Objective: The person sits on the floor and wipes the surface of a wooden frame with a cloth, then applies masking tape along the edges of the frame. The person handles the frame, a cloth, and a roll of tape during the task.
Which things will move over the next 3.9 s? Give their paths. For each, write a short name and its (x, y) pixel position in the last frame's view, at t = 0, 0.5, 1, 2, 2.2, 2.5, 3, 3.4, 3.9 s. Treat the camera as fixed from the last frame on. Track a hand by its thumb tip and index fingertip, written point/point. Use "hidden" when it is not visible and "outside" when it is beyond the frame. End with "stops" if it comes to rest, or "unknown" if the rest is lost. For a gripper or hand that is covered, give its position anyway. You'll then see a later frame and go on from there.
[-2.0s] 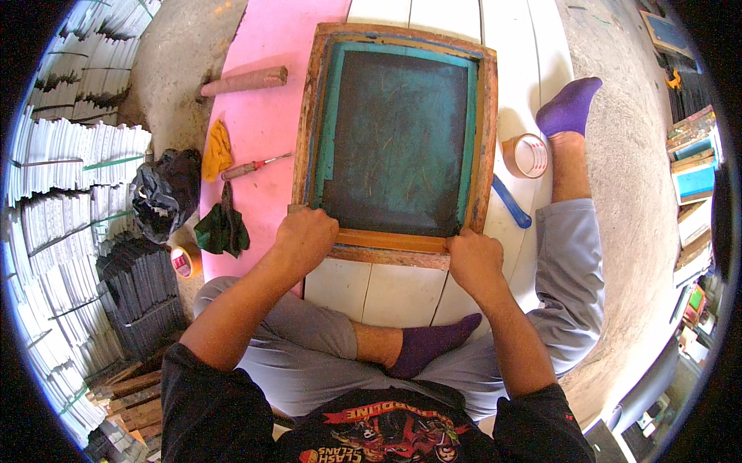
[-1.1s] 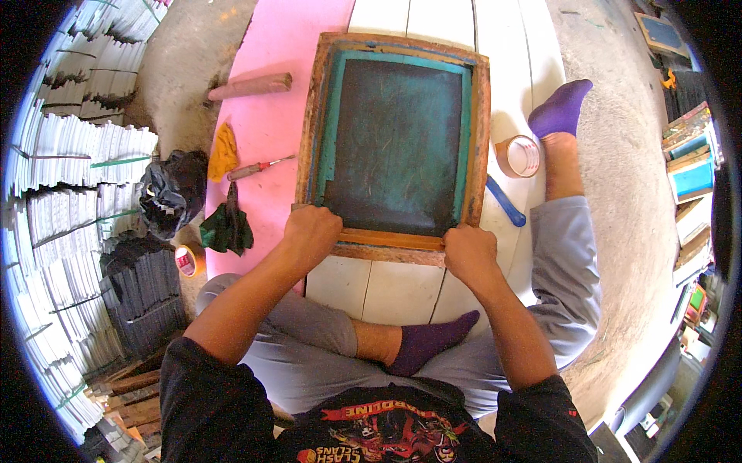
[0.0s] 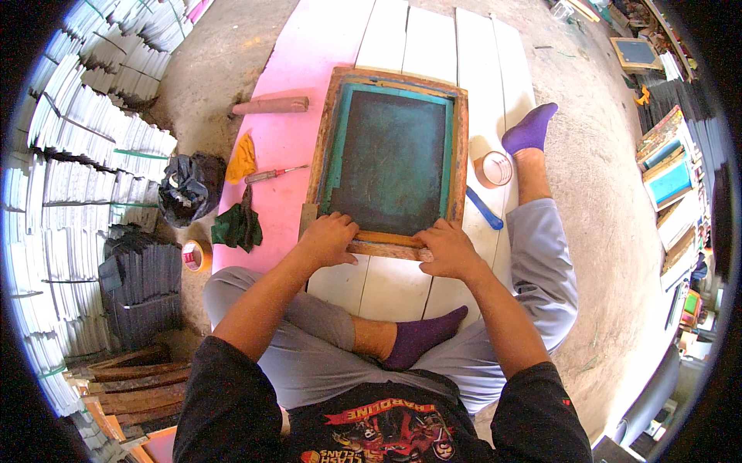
left hand: (352, 261)/(351, 233) (350, 261)/(355, 229) (342, 255)/(347, 231) (313, 225)/(303, 222) (314, 228)/(306, 223) (314, 228)/(307, 222) (314, 226)/(308, 220) (310, 226)/(302, 205) (331, 252)/(330, 234)
right hand: (426, 263)/(423, 244) (417, 263)/(420, 242) (417, 256)/(422, 241) (374, 262)/(379, 238) (341, 257)/(347, 230) (330, 254)/(335, 232) (365, 258)/(370, 235) (413, 263)/(422, 245) (422, 259)/(432, 247)

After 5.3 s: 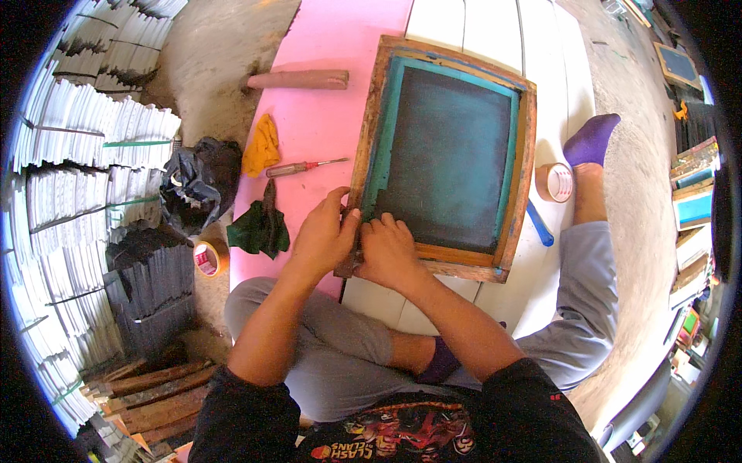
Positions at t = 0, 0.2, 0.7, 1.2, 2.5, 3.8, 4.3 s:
left hand: (355, 213)/(346, 192) (356, 212)/(347, 191) (375, 229)/(362, 194) (379, 266)/(383, 243) (381, 263)/(379, 249) (387, 261)/(384, 233) (406, 252)/(398, 225)
right hand: (361, 267)/(371, 237) (373, 271)/(382, 242) (442, 281)/(453, 253) (470, 273)/(476, 260) (388, 277)/(397, 253) (527, 169)/(537, 160) (542, 179)/(548, 174)

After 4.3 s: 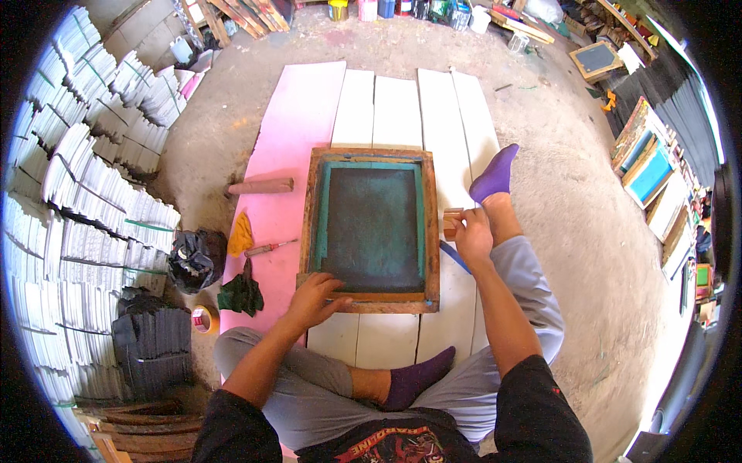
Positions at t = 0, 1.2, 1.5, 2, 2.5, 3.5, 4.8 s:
brown tape roll: (454, 225) (441, 321) (421, 330) (442, 329) (458, 310) (468, 313) (463, 339)
left hand: (349, 301)/(340, 283) (407, 269)/(398, 266) (379, 267)/(372, 266) (319, 284)/(318, 288) (297, 285)/(298, 290) (311, 299)/(306, 301) (316, 295)/(307, 294)
right hand: (455, 223)/(460, 218) (413, 295)/(440, 267) (418, 298)/(428, 269) (440, 310)/(435, 284) (462, 305)/(466, 289) (459, 292)/(468, 291) (426, 316)/(436, 283)

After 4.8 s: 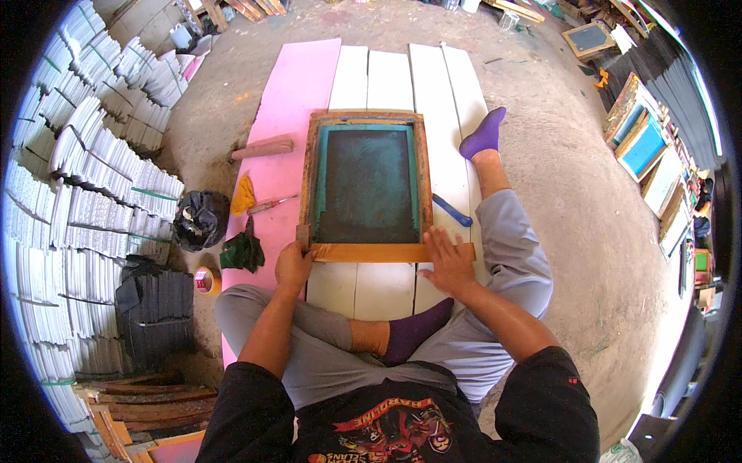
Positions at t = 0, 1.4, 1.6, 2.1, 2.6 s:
blue utility knife: (452, 211) (453, 218) (437, 256) stops
right hand: (423, 271)/(431, 237) (455, 226)/(458, 222) (439, 267)/(444, 249) (434, 271)/(439, 251) (431, 272)/(436, 250)

